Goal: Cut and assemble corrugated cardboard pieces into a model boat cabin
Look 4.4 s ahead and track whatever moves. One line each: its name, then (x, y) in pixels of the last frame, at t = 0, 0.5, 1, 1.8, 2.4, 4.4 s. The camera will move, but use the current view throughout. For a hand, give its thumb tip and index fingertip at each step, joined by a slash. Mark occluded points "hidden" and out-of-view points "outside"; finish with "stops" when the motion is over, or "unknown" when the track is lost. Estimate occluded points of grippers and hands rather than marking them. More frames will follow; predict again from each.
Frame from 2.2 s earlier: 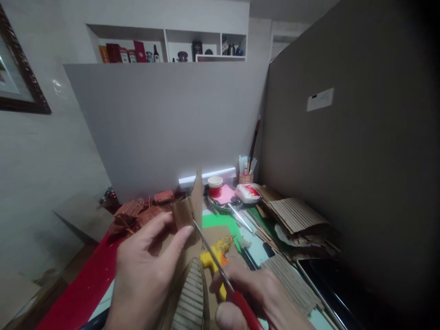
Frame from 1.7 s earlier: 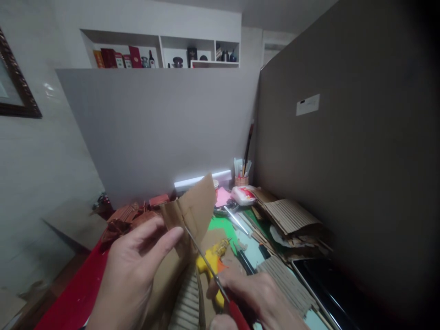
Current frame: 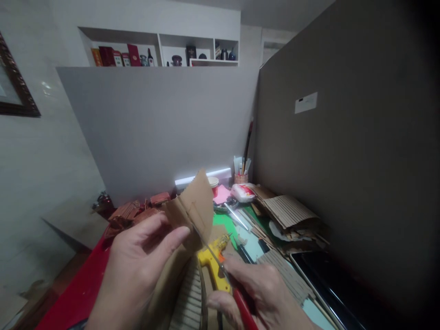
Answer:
cardboard piece with drawn rectangles: (191, 212) (198, 209) (199, 208) (205, 217) (204, 219) hidden
left hand: (191, 225)/(189, 214) (199, 228)/(195, 213) (190, 221)/(184, 202) (197, 223)/(195, 210) (191, 221)/(181, 225) unknown
right hand: (209, 294)/(231, 306) (208, 300)/(224, 306) (212, 310)/(240, 296) (217, 289)/(228, 301) (211, 290)/(237, 303) unknown

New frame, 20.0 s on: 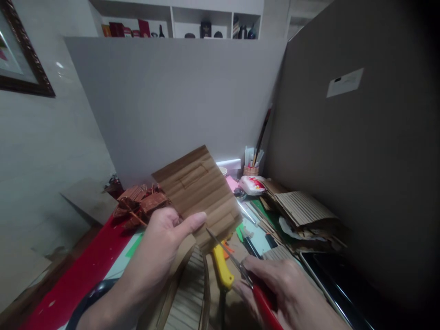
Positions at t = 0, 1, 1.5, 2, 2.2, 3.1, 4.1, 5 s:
red-handled scissors: (249, 280) (271, 254) (283, 240) (289, 285) (291, 299) (257, 318) (278, 311) outside
cardboard piece with drawn rectangles: (198, 194) (195, 193) (214, 222) (239, 240) (235, 251) (205, 310) outside outside
left hand: (206, 214)/(178, 236) (200, 200)/(187, 216) (217, 224)/(208, 186) (238, 273)/(235, 230) (233, 294)/(234, 253) (205, 328)/outside outside/(199, 315) outside/(162, 318)

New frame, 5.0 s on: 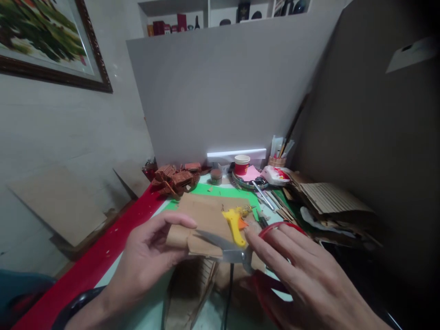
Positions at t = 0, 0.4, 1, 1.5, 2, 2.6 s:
red-handled scissors: (249, 257) (254, 266) (256, 278) (255, 281) (252, 271) (253, 274)
cardboard piece with drawn rectangles: (196, 244) (201, 232) (203, 239) (204, 239) (203, 232) (205, 233)
left hand: (199, 244)/(191, 229) (204, 259)/(191, 242) (196, 284)/(187, 259) (200, 275)/(192, 259) (205, 271)/(197, 247) (208, 267)/(198, 245)
right hand: (259, 262)/(241, 232) (262, 263)/(247, 231) (268, 267)/(248, 234) (267, 275)/(247, 245) (270, 266)/(251, 242) (270, 274)/(249, 250)

